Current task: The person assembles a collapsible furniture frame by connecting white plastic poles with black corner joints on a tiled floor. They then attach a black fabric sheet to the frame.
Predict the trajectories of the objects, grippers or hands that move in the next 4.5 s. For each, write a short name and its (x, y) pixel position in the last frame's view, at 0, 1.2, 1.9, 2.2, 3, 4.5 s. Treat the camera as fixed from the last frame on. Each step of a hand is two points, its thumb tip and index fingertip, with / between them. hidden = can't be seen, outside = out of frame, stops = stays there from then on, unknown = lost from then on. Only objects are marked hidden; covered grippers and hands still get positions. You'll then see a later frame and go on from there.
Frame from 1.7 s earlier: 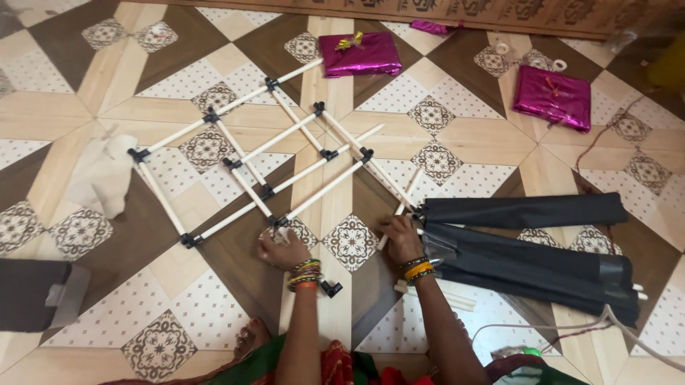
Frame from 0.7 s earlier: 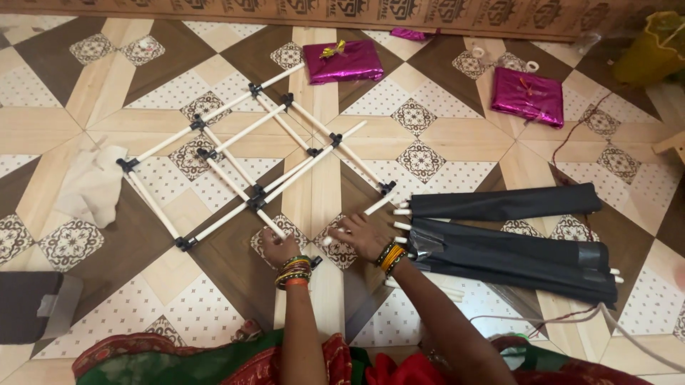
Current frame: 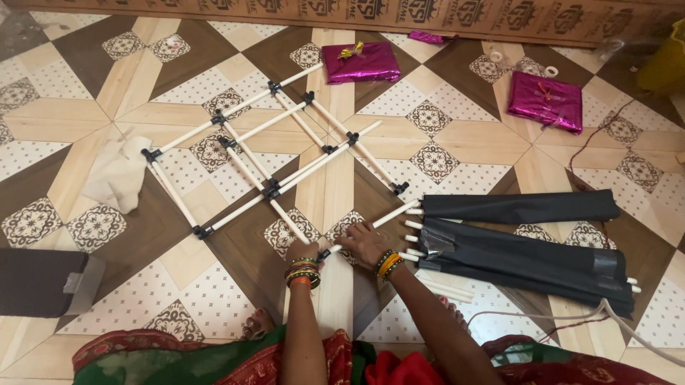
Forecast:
white plastic pole: (376, 225) (359, 218) (360, 220) (356, 223) (351, 218) (368, 207)
black corner joint: (324, 255) (316, 248) (310, 249) (308, 249) (308, 249) hidden
left hand: (314, 245)/(313, 248) (311, 232)/(315, 234) (319, 221)/(310, 213) (390, 213)/(391, 202) (389, 211)/(390, 199) (309, 200)/(293, 188)
right hand: (349, 244)/(335, 239) (329, 241)/(326, 241) (400, 194)/(406, 185) (406, 194)/(406, 186) (404, 191)/(402, 185) (408, 191)/(408, 182)

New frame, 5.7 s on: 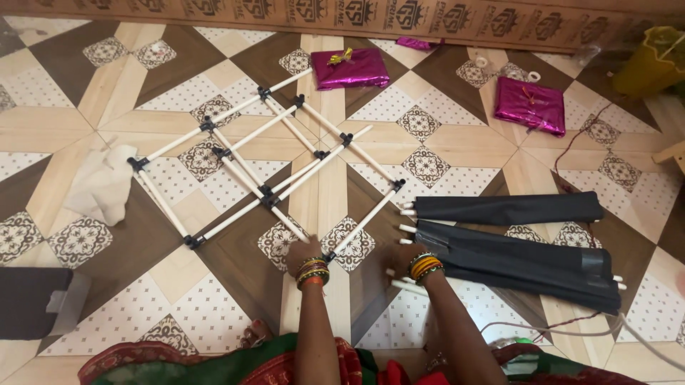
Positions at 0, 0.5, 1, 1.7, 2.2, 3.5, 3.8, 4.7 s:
white pole ladder frame with black joints: (308, 169) (309, 164) (308, 161) (301, 158) (305, 158) (297, 176) (285, 178) (282, 184)
white plastic pole: (365, 221) (365, 221) (365, 221) (365, 221) (365, 221) (352, 222) (346, 219) (342, 225)
black corner joint: (330, 257) (333, 251) (331, 245) (317, 242) hidden (323, 240) stops
white plastic pole: (420, 290) (370, 274) (363, 279) (343, 261) stops
white plastic pole: hidden (437, 296) (437, 296) (437, 296) (410, 258) (414, 207) (414, 200) (411, 205)
left hand: (314, 238)/(309, 249) (320, 234)/(320, 240) (320, 229)/(321, 239) (306, 229)/(310, 237) (336, 208)/(335, 210) (382, 212)/(379, 202) (380, 206)/(378, 204) (381, 205)/(378, 206)
right hand: (394, 274)/(395, 261) (344, 263)/(342, 260) (340, 258)/(338, 255) (358, 251)/(364, 253) (394, 259)/(397, 249) (403, 218)/(400, 209) (404, 213)/(400, 203) (400, 208)/(398, 203)

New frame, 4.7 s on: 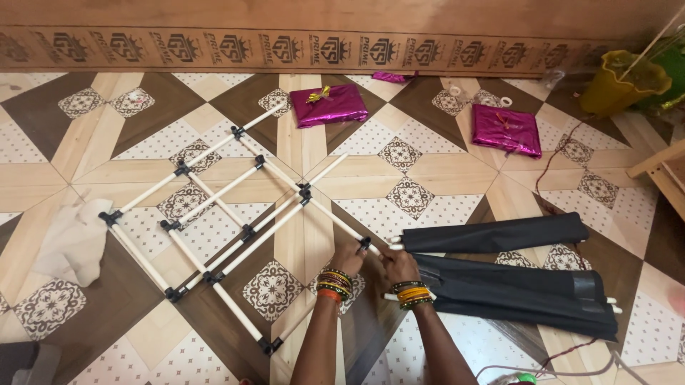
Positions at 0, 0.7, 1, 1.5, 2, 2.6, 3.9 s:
white pole ladder frame with black joints: (259, 236) (262, 235) (257, 236) (259, 232) (278, 220) (272, 218) (426, 183)
white plastic pole: (387, 262) (399, 249) (392, 255) (394, 252) (413, 248) (408, 223) hidden
left hand: (363, 249)/(361, 250) (307, 241)/(305, 232) (228, 279)/(213, 281) (218, 274)/(231, 278) (235, 260)/(246, 262) (234, 261)/(248, 266) (198, 247)/(218, 250)
right hand: (382, 253)/(380, 248) (382, 238)/(378, 228) (379, 245)/(372, 234) (379, 240)/(375, 227) (401, 233)/(397, 221) (434, 234)/(443, 224) (470, 251)/(474, 257)

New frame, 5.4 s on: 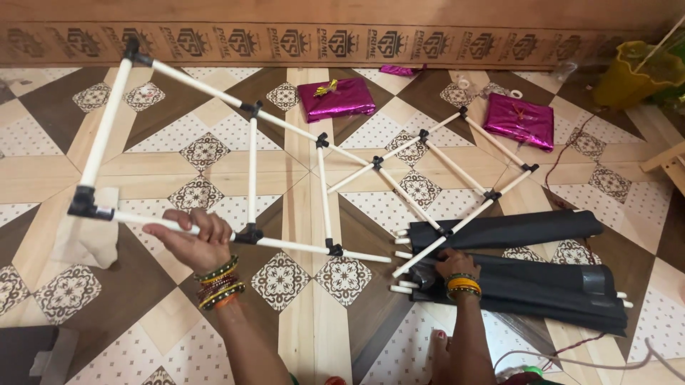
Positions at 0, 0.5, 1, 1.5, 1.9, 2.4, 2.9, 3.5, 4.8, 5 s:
white pole ladder frame with black joints: (253, 171) (265, 125) (264, 116) (281, 115) (278, 114) (278, 109) (273, 116) (290, 110) (251, 103) (254, 105)
black fabric sheet with poles: (514, 280) (520, 281) (508, 291) (470, 276) (395, 248) (405, 210) (441, 165) (469, 246) (407, 267) (403, 267)
left hand: (144, 233)/(186, 226) (61, 121)/(163, 138) outside/(90, 5) outside/(143, 4) outside/(124, 2) outside outside (233, 131)/(231, 145) (230, 181)/(248, 209) (232, 181)/(250, 209)
right hand: (440, 268)/(440, 259) (442, 268)/(436, 255) (423, 269)/(425, 261) (380, 229)/(384, 219) (368, 148)/(363, 123) (369, 62)/(358, 42) (401, 13)/outside (329, 196)/(313, 179) (306, 257)/(291, 239) (318, 262)/(300, 244)

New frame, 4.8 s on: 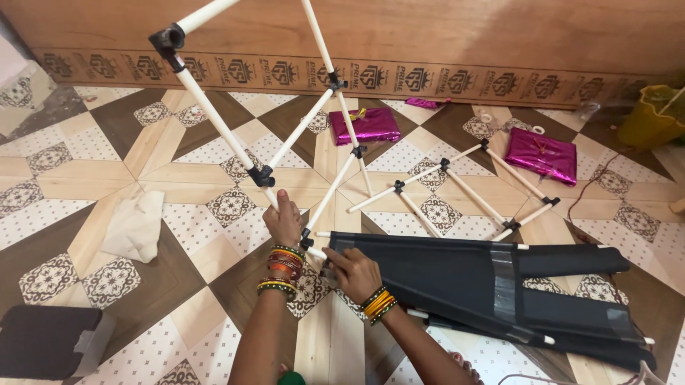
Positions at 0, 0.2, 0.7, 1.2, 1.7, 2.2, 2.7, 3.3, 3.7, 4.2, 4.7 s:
white pole ladder frame with black joints: (300, 127) (302, 129) (316, 129) (311, 127) (312, 128) (318, 130) (327, 127) (324, 122) (334, 127) (339, 127) (342, 130)
black fabric sheet with poles: (433, 278) (429, 279) (419, 294) (421, 294) (501, 296) (487, 300) (468, 297) (475, 299) (455, 287) (477, 283) (469, 291)
left hand: (278, 191)/(290, 217) (280, 191)/(291, 218) (285, 189)/(292, 215) (283, 187)/(289, 215) (282, 187)/(287, 214) (292, 189)/(298, 213) (301, 194)/(305, 220) (313, 207)/(314, 217) (315, 211)/(318, 216) (316, 211)/(321, 221) (318, 209)/(318, 223)
right hand: (337, 266)/(326, 248) (347, 272)/(332, 253) (343, 326)/(331, 312) (349, 333)/(333, 312) (402, 267)/(392, 266) (405, 222)/(400, 219) (375, 253)/(376, 247) (347, 260)/(344, 250) (329, 255)/(323, 241) (327, 249)/(328, 246) (328, 250)/(328, 246)

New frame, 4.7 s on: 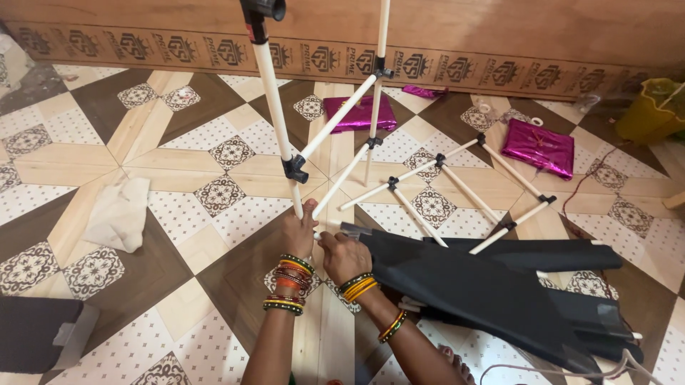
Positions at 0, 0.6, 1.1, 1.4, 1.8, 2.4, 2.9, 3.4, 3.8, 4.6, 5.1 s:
white pole ladder frame with black joints: (339, 118) (346, 123) (353, 131) (359, 141) (355, 140) (346, 137) (320, 133) (313, 150) (313, 155) (318, 156) (290, 154)
black fabric sheet with poles: (466, 289) (481, 300) (474, 290) (458, 285) (464, 294) (469, 290) (447, 263) (425, 283) (418, 281) (427, 279) (458, 266)
left hand: (313, 201)/(312, 214) (317, 206)/(319, 229) (319, 213)/(323, 232) (321, 214)/(320, 218) (322, 215)/(321, 232) (318, 216)/(318, 231) (302, 215)/(308, 214) (291, 235)/(300, 235) (288, 236)/(296, 235) (286, 230)/(288, 224) (279, 223)/(245, 234)
right hand: (323, 244)/(323, 239) (320, 244)/(322, 246) (350, 234)/(354, 234) (340, 255)/(338, 242) (357, 263)/(360, 264) (370, 265)/(368, 262) (411, 185)/(400, 165) (377, 181)/(376, 169) (366, 167)/(365, 156) (361, 163)/(366, 159) (350, 163)/(358, 163)

